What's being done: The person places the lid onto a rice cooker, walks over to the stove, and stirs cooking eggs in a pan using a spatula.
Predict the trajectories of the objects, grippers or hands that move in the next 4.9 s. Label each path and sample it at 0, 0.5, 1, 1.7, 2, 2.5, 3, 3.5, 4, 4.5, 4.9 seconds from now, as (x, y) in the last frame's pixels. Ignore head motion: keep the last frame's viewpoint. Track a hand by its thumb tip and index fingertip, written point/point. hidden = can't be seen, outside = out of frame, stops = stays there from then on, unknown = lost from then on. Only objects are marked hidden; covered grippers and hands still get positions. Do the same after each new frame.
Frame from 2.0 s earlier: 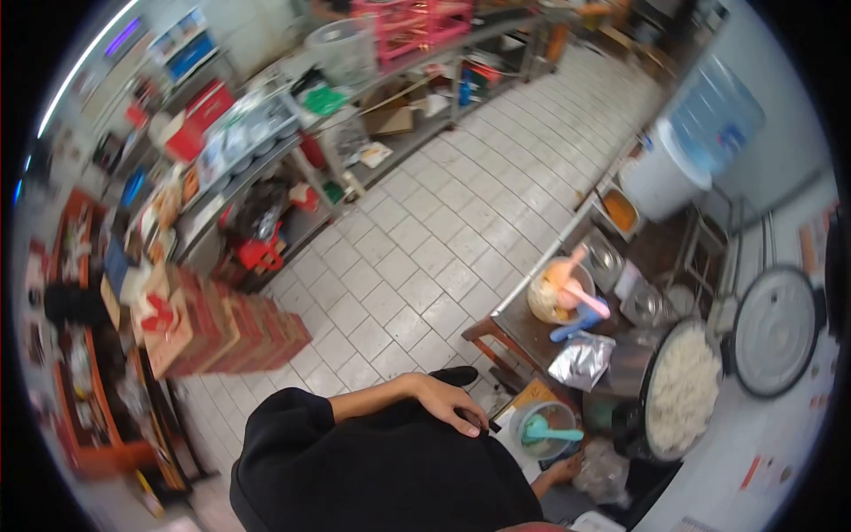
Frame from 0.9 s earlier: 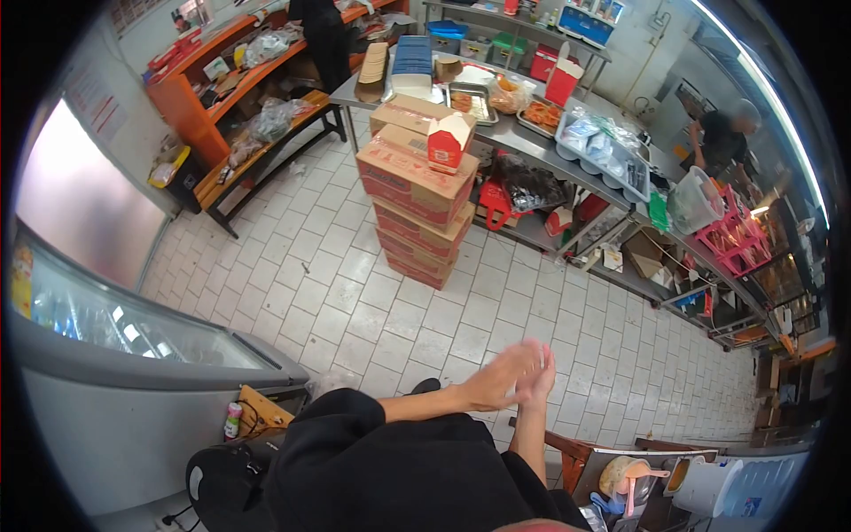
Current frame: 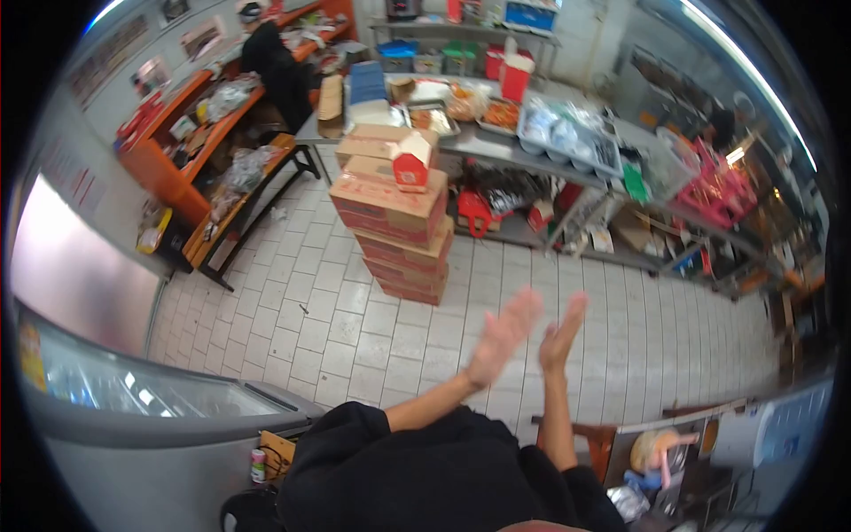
left hand: (487, 314)/(529, 294) (545, 407)/(586, 363) (534, 424)/(514, 430) (565, 387)/(556, 381) (574, 407)/(565, 402) (580, 402)/(572, 395) (576, 409)/(570, 404) (579, 405)/(572, 399) (576, 404)/(568, 398) (582, 413)/(575, 408) (580, 415)/(575, 410)
right hand: (554, 322)/(576, 298) (609, 350)/(592, 340) (639, 474)/(643, 468) unknown

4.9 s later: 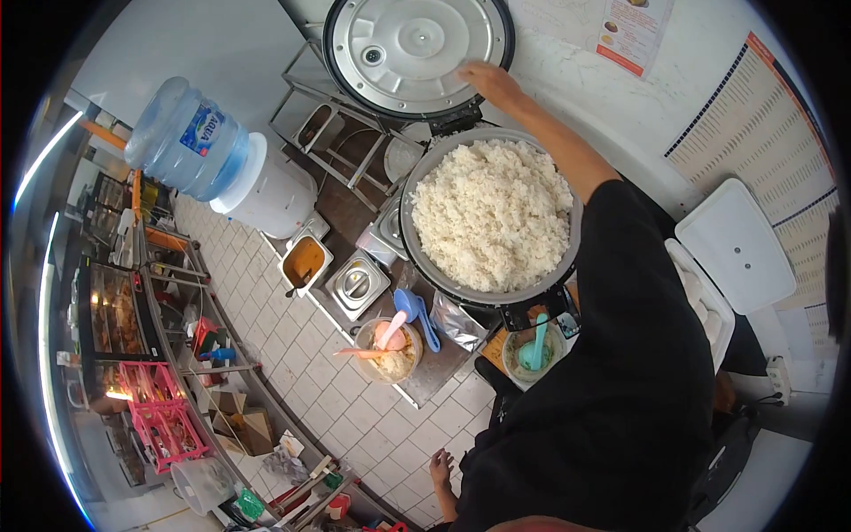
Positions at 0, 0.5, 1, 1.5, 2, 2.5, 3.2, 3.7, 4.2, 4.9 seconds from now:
left hand: (444, 451)/(443, 449) (443, 455)/(444, 454) (446, 452)/(448, 450) (449, 460)/(450, 458) (450, 462)/(452, 460) (448, 458)/(449, 457) (447, 467)/(449, 466) (441, 472)/(442, 469) (453, 474)/(453, 472) (438, 467)/(437, 464)
right hand: (469, 78)/(457, 74) (431, 58)/(423, 48) (413, 111)/(396, 112) (428, 119)/(418, 118) (459, 104)/(461, 105) (425, 117)/(421, 117) (449, 124)/(451, 120) (423, 130)/(425, 129) (433, 135)/(435, 137) (499, 126)/(492, 124)

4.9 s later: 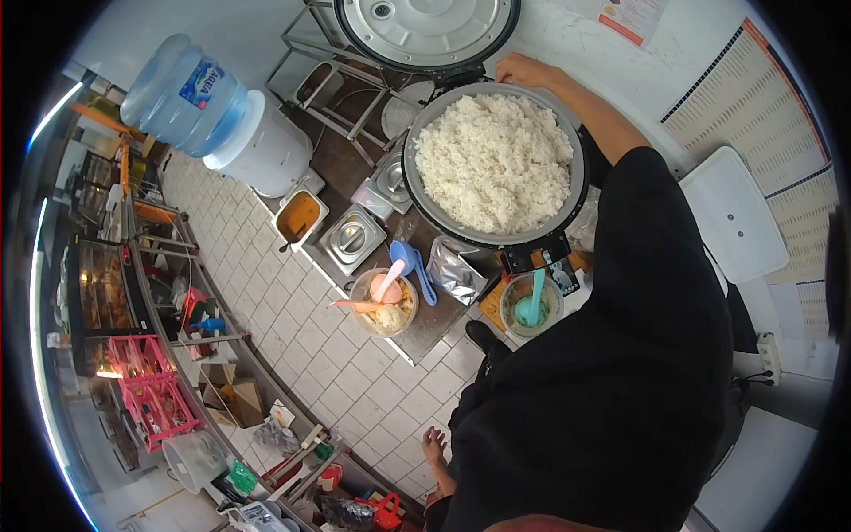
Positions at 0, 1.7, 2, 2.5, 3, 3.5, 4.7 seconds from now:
rice cooker lid: (427, 21) hidden (496, 150) (498, 162) (497, 148) (497, 148) hidden

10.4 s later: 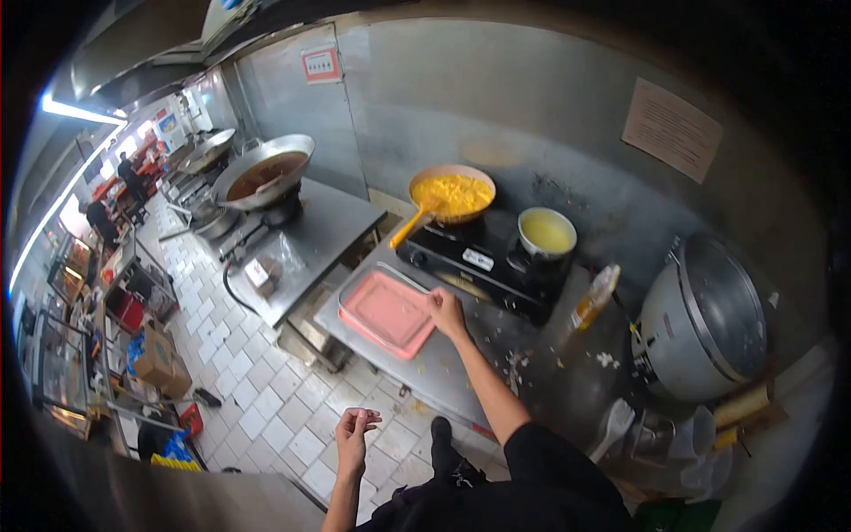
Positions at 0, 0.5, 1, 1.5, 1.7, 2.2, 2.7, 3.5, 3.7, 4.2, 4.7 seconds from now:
orange spatula: (414, 221) (425, 205) (422, 195) (454, 191) (445, 198) (431, 186) (438, 175) (450, 172) (447, 167) (467, 188) (448, 177)
left hand: (362, 412)/(371, 416) (366, 243)/(372, 250) (415, 219)/(420, 230) (414, 220)/(415, 230) stops
right hand: (427, 297)/(431, 302) (425, 223)/(429, 229) (436, 196)/(439, 199) (461, 190)/(469, 196) (461, 195)/(465, 202) (443, 187)/(450, 188) (453, 161)/(458, 163) (461, 173)/(465, 175) (456, 170)/(460, 171) (481, 177)/(486, 177) (462, 173)/(466, 175)

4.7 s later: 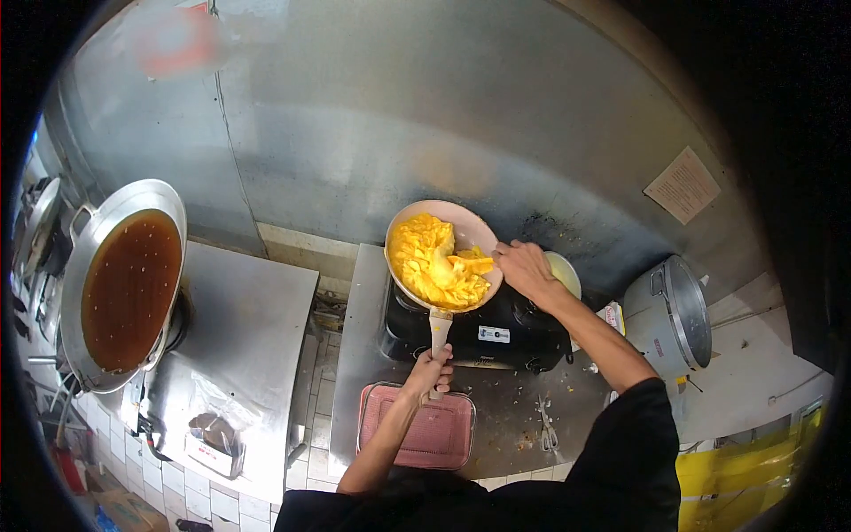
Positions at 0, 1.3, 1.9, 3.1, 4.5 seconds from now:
orange spatula: (480, 263) (486, 228) (469, 232) (463, 233) (444, 220)
right hand: (505, 259)/(505, 258) (518, 228)/(516, 228) (490, 224)/(477, 226) (480, 234)/(473, 232) (467, 212)/(471, 209)

